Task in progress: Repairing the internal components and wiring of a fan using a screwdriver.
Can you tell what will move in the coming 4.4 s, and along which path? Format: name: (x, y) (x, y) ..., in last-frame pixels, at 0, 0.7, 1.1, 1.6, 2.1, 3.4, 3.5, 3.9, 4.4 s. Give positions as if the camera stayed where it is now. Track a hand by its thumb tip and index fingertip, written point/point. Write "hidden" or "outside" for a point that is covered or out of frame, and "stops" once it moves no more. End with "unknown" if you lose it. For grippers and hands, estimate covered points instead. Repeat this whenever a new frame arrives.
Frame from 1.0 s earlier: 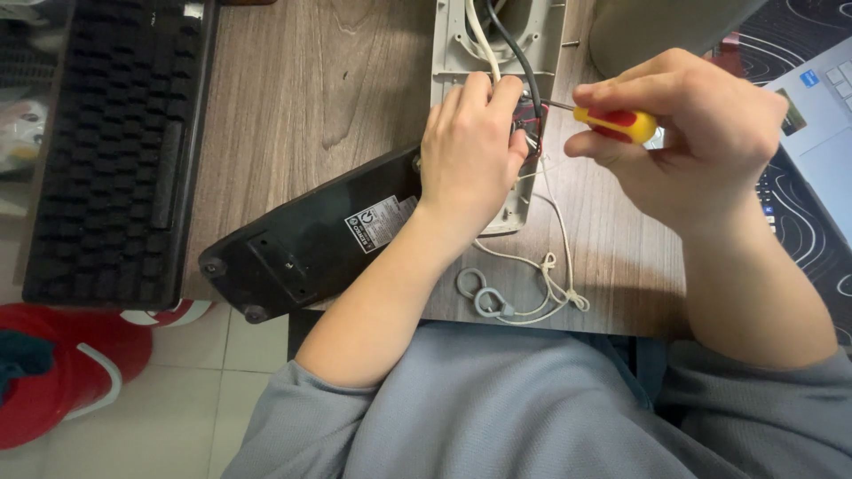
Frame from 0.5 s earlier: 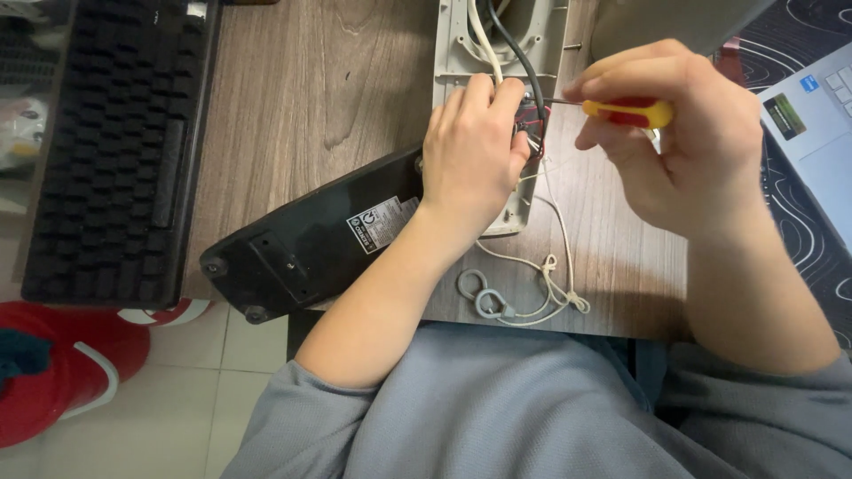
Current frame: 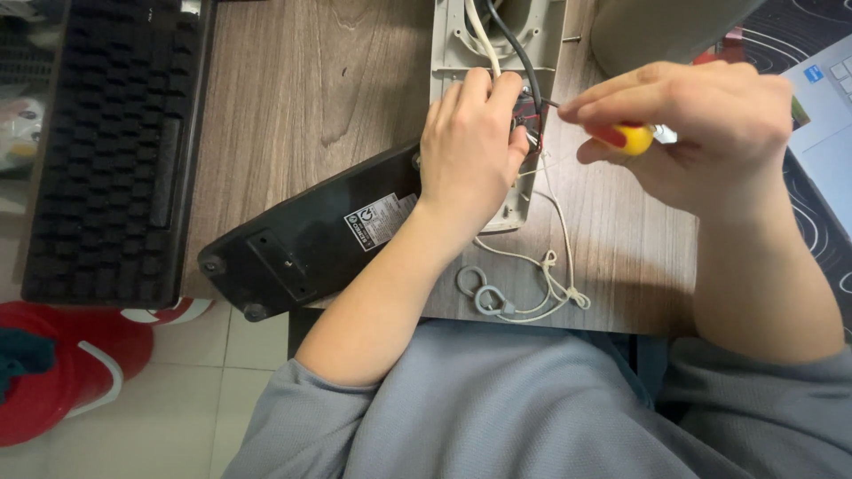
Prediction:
yellow and red screwdriver: (615, 133) (593, 136) (602, 150) (604, 115) (606, 91) hidden hidden (594, 81) (586, 63)
black fan base cover with label: (326, 236) (326, 236) (326, 236) (326, 236) (360, 220) (356, 206) (353, 208) (347, 208) (346, 204)
left hand: (515, 133)/(511, 101) (513, 131)/(509, 97) (515, 134)/(509, 98) (437, 133)/(433, 84) (295, 208)/(299, 191) (281, 184)/(304, 165) (280, 187)/(304, 168) (276, 182)/(303, 160) (272, 180)/(303, 158)
right hand: (570, 142)/(588, 123) (550, 146)/(585, 109) (566, 143)/(593, 130) (724, 62)/(716, 90) (554, 101)/(580, 95) unknown

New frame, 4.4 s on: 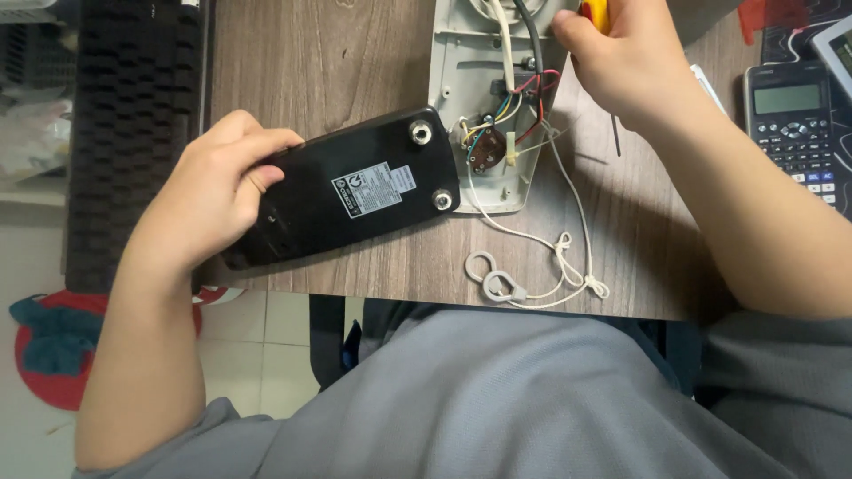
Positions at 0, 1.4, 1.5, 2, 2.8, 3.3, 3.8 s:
yellow and red screwdriver: (598, 19) (572, 9) (571, 9) (563, 12) (548, 8) (550, 4) outside
black fan base cover with label: (338, 190) (340, 171) (341, 171) (345, 170) (366, 145) (383, 135) (418, 125)
left hand: (270, 169)/(299, 144) (348, 146)/(287, 130) (346, 148)/(286, 131) (342, 153)/(287, 135) (374, 126)/(315, 82) (412, 99)/(337, 64) (448, 98)/(394, 48)
right hand: (565, 15)/(585, 25) (540, 5)/(583, 30) (539, 5)/(582, 30) (533, 2)/(571, 29) (517, 1)/(547, 28) outside/(553, 21) outside/(542, 7)

